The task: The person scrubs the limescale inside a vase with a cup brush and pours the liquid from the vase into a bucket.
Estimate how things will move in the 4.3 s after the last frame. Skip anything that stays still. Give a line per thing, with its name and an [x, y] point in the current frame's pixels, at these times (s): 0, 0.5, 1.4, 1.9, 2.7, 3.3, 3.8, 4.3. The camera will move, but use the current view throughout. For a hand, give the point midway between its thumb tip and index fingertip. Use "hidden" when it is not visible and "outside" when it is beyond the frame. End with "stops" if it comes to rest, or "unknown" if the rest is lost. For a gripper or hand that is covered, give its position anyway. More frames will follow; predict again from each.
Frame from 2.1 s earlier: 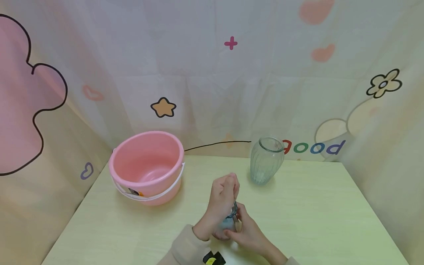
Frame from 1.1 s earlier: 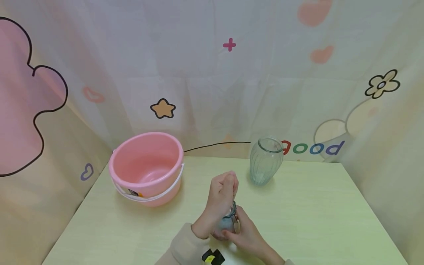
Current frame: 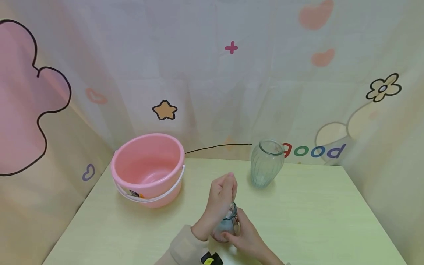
cup brush with white sponge head: [228, 217] [228, 221] [227, 214] [228, 221] [228, 221] [228, 221] [228, 217] [228, 227]

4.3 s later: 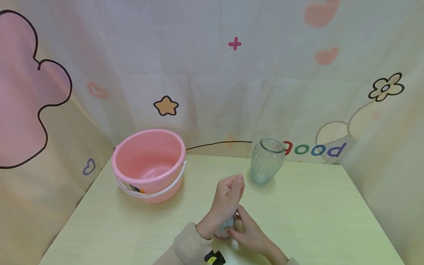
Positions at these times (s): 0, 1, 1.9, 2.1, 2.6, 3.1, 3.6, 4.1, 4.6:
cup brush with white sponge head: [229, 223] [227, 212] [227, 219] [227, 219] [229, 218] [229, 211] [230, 216] [230, 220] [231, 220]
left hand: [238, 184] [235, 176] [233, 180] [234, 181] [236, 178] [236, 174] [236, 177] [237, 183] [237, 181]

